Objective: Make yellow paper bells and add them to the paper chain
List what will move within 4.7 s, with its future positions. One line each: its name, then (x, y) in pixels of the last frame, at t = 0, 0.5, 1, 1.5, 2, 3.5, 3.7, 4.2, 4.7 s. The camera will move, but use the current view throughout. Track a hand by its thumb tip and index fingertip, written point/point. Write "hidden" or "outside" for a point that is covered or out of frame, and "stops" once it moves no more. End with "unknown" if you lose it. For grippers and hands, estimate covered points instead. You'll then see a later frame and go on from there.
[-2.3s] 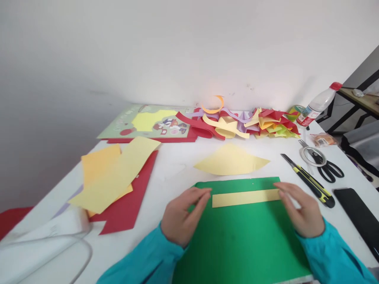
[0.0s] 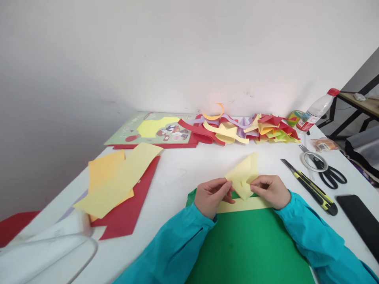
yellow paper bell cutout: (243, 176) (244, 179) (242, 179) (239, 167) (237, 161) (238, 164) (238, 163) (233, 160) (230, 159)
left hand: (235, 181)/(234, 186) (242, 190)/(241, 187) (239, 184)/(235, 182) (231, 179)/(225, 178) (236, 184)/(233, 185) (233, 184)/(236, 183) (231, 184)/(231, 184) (228, 181)/(230, 179) (221, 174)/(228, 168)
right hand: (249, 187)/(249, 190) (247, 190)/(246, 191) (248, 188)/(244, 182) (244, 187)/(251, 195) (246, 181)/(249, 190) (249, 179)/(249, 189) (249, 176)/(249, 186) (250, 175)/(246, 180) (253, 174)/(242, 175)

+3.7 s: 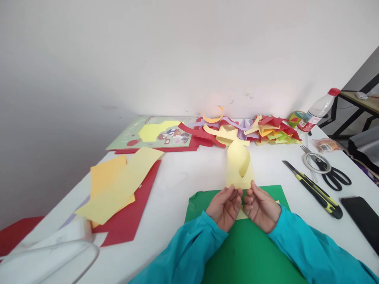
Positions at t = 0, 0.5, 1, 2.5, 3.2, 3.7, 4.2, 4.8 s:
long yellow paper strip: (243, 212) (243, 212) (243, 212) (243, 212) (241, 209) (239, 202) (239, 194) (234, 185)
yellow paper bell cutout: (239, 166) (234, 163) (230, 162) stops
left hand: (232, 187)/(233, 187) (229, 184)/(231, 182) (223, 178)/(229, 170) (253, 250)/(247, 221) (237, 211)/(233, 218) (238, 205)/(238, 208) (229, 200)/(233, 200) (219, 194)/(223, 192)
right hand: (250, 180)/(250, 190) (252, 178)/(248, 183) (255, 177)/(243, 178) (252, 232)/(244, 220) (244, 211)/(243, 210) (243, 206)/(240, 208) (254, 199)/(248, 196) (262, 192)/(256, 189)

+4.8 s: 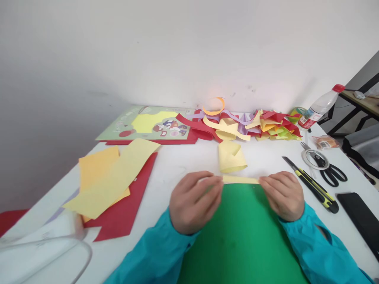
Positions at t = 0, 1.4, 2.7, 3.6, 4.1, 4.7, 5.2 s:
long yellow paper strip: (238, 180) (240, 179) (241, 179) (240, 194) (240, 183) (240, 175) (243, 170)
left hand: (221, 188)/(226, 187) (225, 192)/(232, 190) (215, 183)/(222, 183) (237, 205)/(244, 202) (221, 188)/(229, 189) (214, 183)/(221, 183) (207, 179)/(214, 180)
right hand: (264, 187)/(258, 184) (258, 192)/(256, 183) (268, 184)/(265, 183) (250, 201)/(246, 199) (263, 187)/(260, 186) (274, 180)/(271, 178) (282, 175)/(279, 174)

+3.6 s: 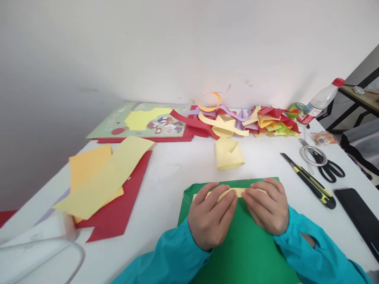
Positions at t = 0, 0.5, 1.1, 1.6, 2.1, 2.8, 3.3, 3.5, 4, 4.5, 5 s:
long yellow paper strip: (237, 192) (236, 181) (237, 173) (240, 168) (239, 174) (243, 174) (245, 175) (240, 176) (246, 180) (243, 187) (240, 187)
left hand: (233, 203)/(241, 200) (216, 187)/(224, 187) (209, 181)/(216, 182) (202, 177)/(208, 178) (206, 172)/(202, 175) (211, 177)/(211, 179) (215, 185)/(214, 185) (214, 186)/(212, 174) (220, 186)/(216, 175) (240, 198)/(237, 197) (238, 195)/(240, 201)
right hand: (247, 199)/(242, 197) (260, 185)/(257, 183) (271, 177)/(268, 176) (279, 172)/(277, 171) (275, 170)/(275, 171) (281, 165)/(283, 167) (278, 166)/(284, 161) (274, 169)/(278, 161) (280, 175)/(277, 163) (284, 189)/(269, 176) (239, 196)/(237, 204)

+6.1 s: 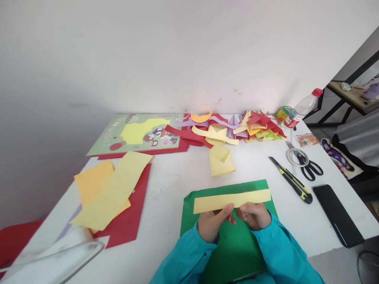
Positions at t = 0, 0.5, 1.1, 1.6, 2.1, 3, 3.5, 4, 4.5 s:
long yellow paper strip: (233, 200) (235, 202) (244, 196) (254, 192) (237, 200) (224, 200) (213, 199) (210, 194) (233, 201)
left hand: (236, 205)/(231, 222) (232, 206)/(225, 217) (220, 205)/(216, 210) (210, 205)/(205, 213) (235, 203)/(232, 210) (224, 204)/(218, 216) (212, 203)/(206, 212) (213, 201)/(211, 206) (241, 210)/(239, 216)
right hand: (238, 207)/(244, 220) (241, 206)/(249, 217) (250, 202)/(257, 217) (261, 197)/(265, 211) (243, 210)/(242, 212) (243, 202)/(252, 215) (250, 199)/(257, 204) (247, 203)/(244, 217) (244, 202)/(246, 218)

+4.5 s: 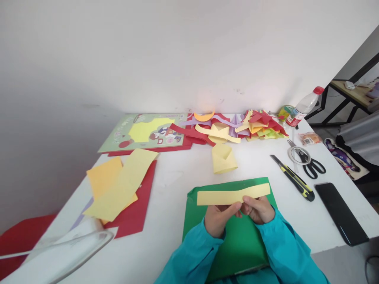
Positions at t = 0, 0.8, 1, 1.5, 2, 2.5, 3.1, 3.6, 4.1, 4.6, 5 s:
long yellow paper strip: (234, 196) (235, 196) (236, 195) (242, 192) (251, 186) (243, 192) (243, 191) (249, 190) (246, 189) (223, 194) (215, 192)
left hand: (242, 203)/(240, 210) (240, 201)/(238, 215) (240, 201)/(236, 216) (237, 197)/(233, 210) (233, 199)/(230, 202) (244, 198)/(243, 202) (233, 195)/(229, 196) (218, 191)/(213, 196) (228, 199)/(227, 210) (231, 193)/(227, 213) (223, 191)/(217, 211)
right hand: (244, 196)/(247, 212) (242, 200)/(244, 215) (241, 201)/(242, 215) (244, 196)/(248, 211) (254, 190)/(257, 206) (246, 197)/(248, 213) (247, 196)/(252, 210) (251, 195)/(256, 208) (249, 193)/(254, 209) (245, 198)/(250, 209) (250, 196)/(254, 201)

